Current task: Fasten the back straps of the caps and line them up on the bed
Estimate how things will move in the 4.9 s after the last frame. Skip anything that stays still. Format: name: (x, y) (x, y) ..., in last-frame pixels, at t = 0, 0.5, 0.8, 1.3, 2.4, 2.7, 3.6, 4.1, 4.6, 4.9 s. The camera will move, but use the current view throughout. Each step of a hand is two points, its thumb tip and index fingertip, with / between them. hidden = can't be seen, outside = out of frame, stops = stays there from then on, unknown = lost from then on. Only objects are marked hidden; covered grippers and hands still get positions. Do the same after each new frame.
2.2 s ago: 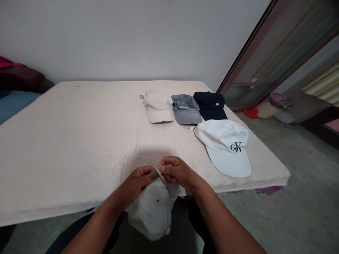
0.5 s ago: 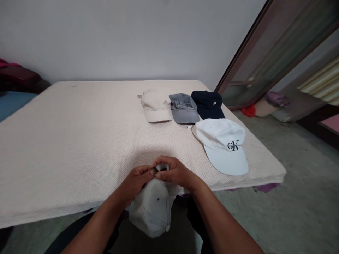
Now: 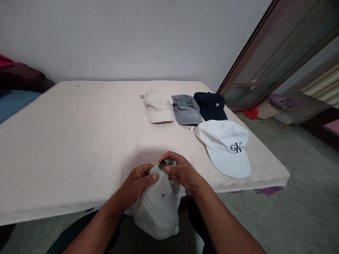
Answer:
white cap with small blue polo logo: (157, 205) (156, 209) (156, 207) (155, 204) (157, 208) (158, 207) (157, 210) (157, 212) stops
left hand: (158, 175)/(159, 177) (159, 172)/(159, 176) (160, 170)/(160, 176) (158, 167)/(159, 170) (158, 169)/(160, 171) (159, 170)/(160, 173) (161, 172)/(162, 177) (162, 174)/(162, 182) (163, 176)/(163, 185) (164, 176)/(162, 185)
right hand: (164, 169)/(162, 161) (167, 164)/(162, 162) (166, 164)/(165, 166) (164, 161)/(164, 165) (168, 165)/(171, 171) (166, 168)/(170, 173) (166, 173)/(169, 176) (166, 178)/(168, 177) stops

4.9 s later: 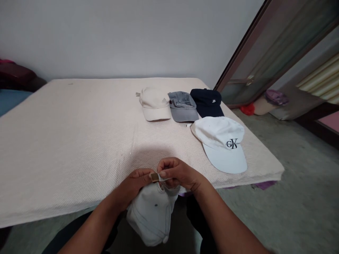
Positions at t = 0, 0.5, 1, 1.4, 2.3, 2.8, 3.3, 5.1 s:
white cap with small blue polo logo: (151, 212) (152, 212) (153, 210) (154, 210) (154, 212) (156, 212) (150, 186) (172, 153)
left hand: (158, 175)/(157, 184) (160, 175)/(166, 178) (152, 173)/(155, 175) (158, 178)/(161, 179) (158, 178)/(160, 186) (160, 177)/(161, 185) (133, 152)/(138, 152) (157, 160)/(154, 153)
right hand: (160, 175)/(161, 173) (159, 171)/(156, 170) (164, 169)/(166, 172) (161, 173)/(159, 170) (161, 174)/(159, 171) (162, 171)/(162, 169) (174, 167)/(171, 167) unknown

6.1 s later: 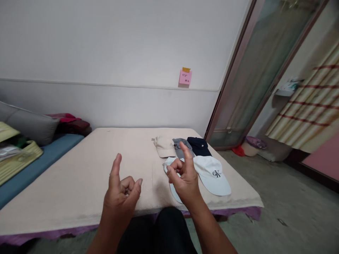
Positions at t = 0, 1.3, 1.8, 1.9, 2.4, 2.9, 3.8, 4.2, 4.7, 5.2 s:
white cap with small blue polo logo: (171, 173) (171, 173) (171, 173) (171, 173) (171, 173) (180, 178) (155, 191) (161, 201) (177, 246) outside
left hand: (141, 180)/(118, 157) (165, 205)/(165, 213) (164, 211)/(163, 219) (164, 212)/(163, 220) (167, 211)/(166, 219) (172, 212)/(171, 221) (139, 182)/(139, 174) (166, 205)/(166, 204) (179, 232)/(180, 226) (178, 237)/(179, 222)
right hand: (171, 167)/(182, 144) (174, 214)/(173, 218) (179, 206)/(176, 209) (181, 203)/(178, 205) (192, 204)/(192, 204) (195, 195)/(196, 199) (182, 216)/(180, 214) (184, 211)/(182, 208) (195, 217)/(193, 216) (187, 244)/(180, 227)

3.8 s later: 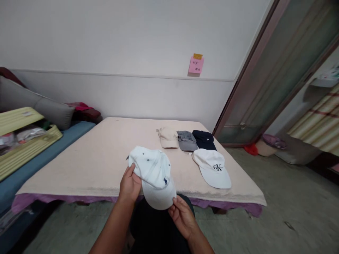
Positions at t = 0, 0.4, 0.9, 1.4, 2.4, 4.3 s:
white cap with small blue polo logo: (154, 176) (157, 184) (168, 222) (163, 237) (170, 241) (132, 202)
left hand: (136, 164)/(137, 157) (155, 184)/(157, 184) (165, 208)/(168, 205) (164, 212)/(167, 201) (172, 215)/(175, 216) (111, 200)/(116, 199)
right hand: (173, 198)/(172, 197) (175, 194)/(175, 192) (182, 199)/(181, 198) (170, 218)/(165, 204) (181, 202)/(177, 202) (147, 180)/(145, 176)

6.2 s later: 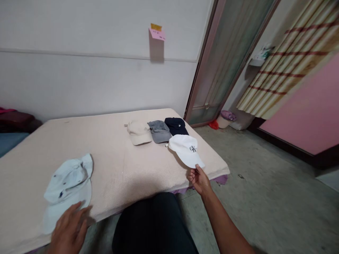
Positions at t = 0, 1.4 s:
white cap with black CK logo: (186, 150) (139, 214)
left hand: (86, 221)/(90, 209) (121, 218)/(129, 204)
right hand: (194, 163)/(194, 168) (150, 219)/(144, 213)

